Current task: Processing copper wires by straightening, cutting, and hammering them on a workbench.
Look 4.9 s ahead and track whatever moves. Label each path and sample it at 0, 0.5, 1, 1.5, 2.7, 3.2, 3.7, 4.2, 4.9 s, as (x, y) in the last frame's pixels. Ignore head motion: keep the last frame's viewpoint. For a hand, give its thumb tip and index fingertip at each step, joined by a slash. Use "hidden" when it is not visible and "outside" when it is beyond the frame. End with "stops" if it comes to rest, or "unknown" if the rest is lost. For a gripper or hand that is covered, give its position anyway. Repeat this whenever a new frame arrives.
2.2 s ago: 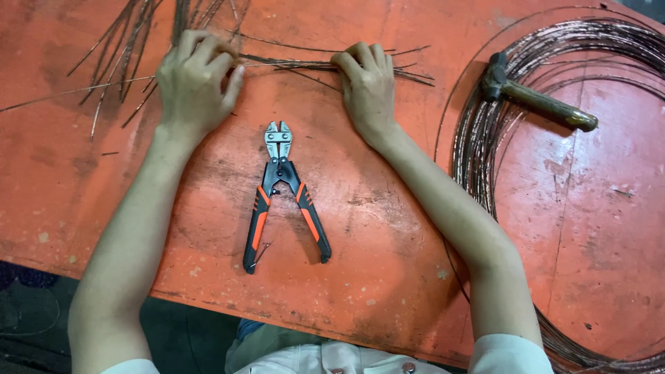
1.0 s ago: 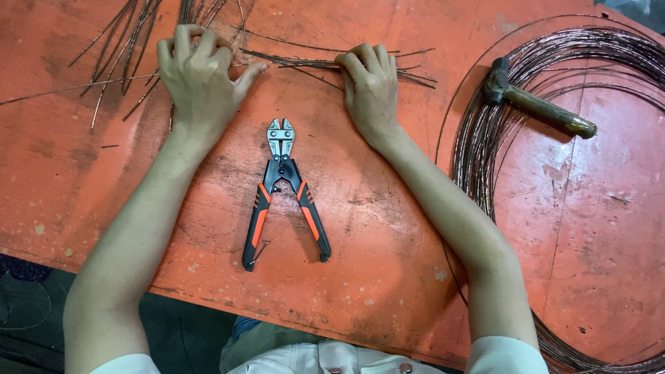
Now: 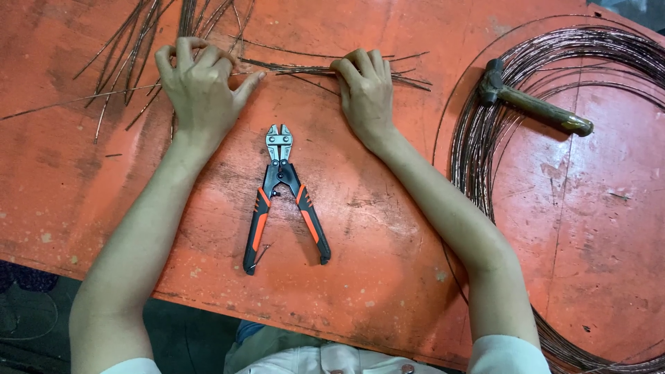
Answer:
orange and black bolt cutters: (281, 186) (281, 186) (281, 186) (281, 186) (281, 186) (281, 186) (281, 186) (282, 192) (316, 186)
right hand: (339, 66)/(337, 65) (340, 66)/(336, 65) (337, 67)/(335, 65) (338, 68)/(334, 65) (341, 66)/(336, 63) (348, 69)/(345, 49) (291, 159)/(306, 158) (235, 243)/(260, 221) (326, 240)/(340, 177)

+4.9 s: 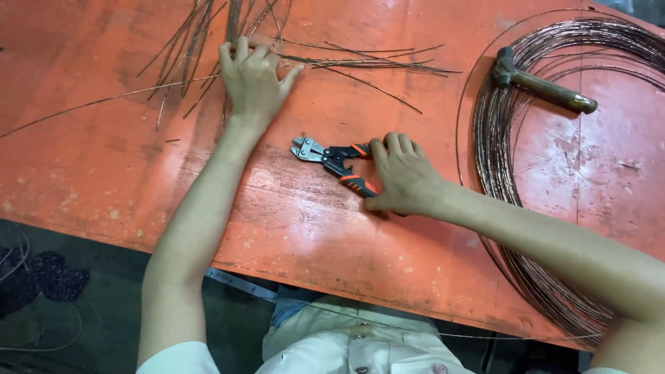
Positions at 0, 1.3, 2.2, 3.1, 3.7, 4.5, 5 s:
orange and black bolt cutters: (348, 164) (343, 91) (340, 109) stops
long copper wire strand: (189, 81) (170, 81) (188, 79) (192, 81) stops
right hand: (363, 209)/(373, 151) (351, 128)/(345, 127) (347, 138)/(340, 142) (347, 141)/(337, 144) (346, 139)/(340, 142) (325, 94)/(341, 107) (333, 134)/(330, 142)

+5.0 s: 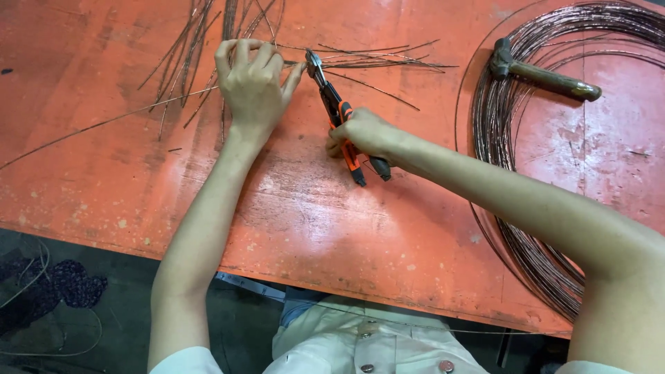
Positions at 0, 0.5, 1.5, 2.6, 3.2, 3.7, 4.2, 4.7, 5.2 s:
orange and black bolt cutters: (339, 111) (342, 110) (339, 117) (409, 144) stops
long copper wire strand: (193, 93) (199, 87) (185, 81) (227, 110) (257, 144) (212, 113) (221, 118) stops
left hand: (306, 60)/(278, 65) (313, 50)/(284, 61) (308, 62)/(284, 62) (361, 89)/(328, 94) (381, 137)/(370, 110) (321, 95)/(321, 94) (319, 98)/(326, 94) (318, 97)/(323, 92) (314, 84)/(315, 79)
right hand: (330, 137)/(329, 145) (327, 136)/(341, 144) (328, 142)/(342, 142) (395, 130)/(408, 84) (410, 128)/(402, 122) (462, 74)/(458, 63) (394, 50)/(392, 47) (429, 6)/(426, 4) (402, 55)/(396, 57)

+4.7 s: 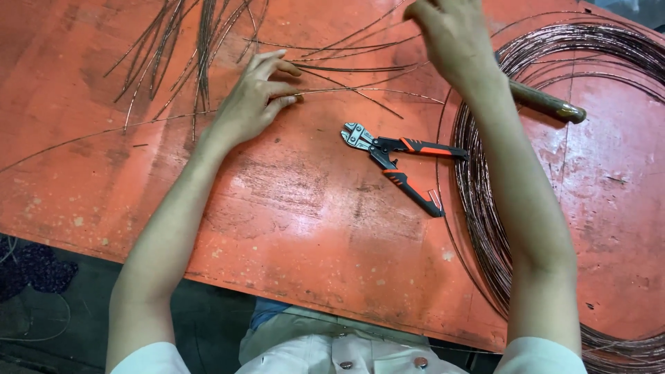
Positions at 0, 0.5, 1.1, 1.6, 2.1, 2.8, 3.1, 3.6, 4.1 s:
long copper wire strand: (187, 114) (189, 112) (197, 109) (201, 109) (203, 109) (192, 111) stops
left hand: (296, 101)/(302, 96) (293, 86)/(295, 81) (293, 88)/(294, 79) (294, 90)/(293, 80) (294, 88)/(294, 81) (292, 88)/(293, 72) (284, 89)/(308, 68) (273, 86)/(307, 78) (292, 87)/(293, 81)
right hand: (417, 14)/(414, 12) (387, 63)/(381, 64) (387, 72)/(382, 69) (394, 74)/(386, 69) (396, 74)/(392, 70) (395, 79)/(388, 71) stops

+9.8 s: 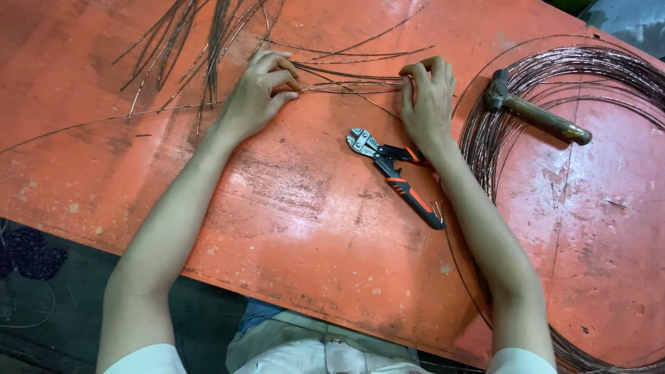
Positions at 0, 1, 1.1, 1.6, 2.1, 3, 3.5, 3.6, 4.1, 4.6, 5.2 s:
orange and black bolt cutters: (394, 164) (400, 168) (401, 168) (395, 164) (340, 129) (322, 130) (336, 124) (337, 124) (327, 127) (321, 125) (327, 125)
long copper wire strand: (189, 107) (185, 108) (189, 109) (183, 110) (187, 108) (174, 98) (174, 100) (177, 100) (180, 101) (174, 103) (181, 106)
left hand: (299, 93)/(298, 87) (298, 97)/(296, 91) (299, 98)/(297, 91) (300, 99)/(296, 94) (300, 94)/(296, 92) (275, 51)/(267, 58) (276, 58)/(267, 66) (280, 58)/(270, 66) (284, 63)/(276, 69) (285, 59)/(280, 73) (282, 71)/(284, 80)
right hand: (409, 78)/(405, 74) (412, 212)/(421, 152) (407, 213)/(423, 152) (409, 196)/(405, 182) (344, 173)/(333, 153) (324, 171)/(324, 153) (339, 163)/(329, 147) (338, 160)/(329, 148) (331, 162)/(324, 150) (321, 150)/(320, 128) (326, 137)/(315, 95)

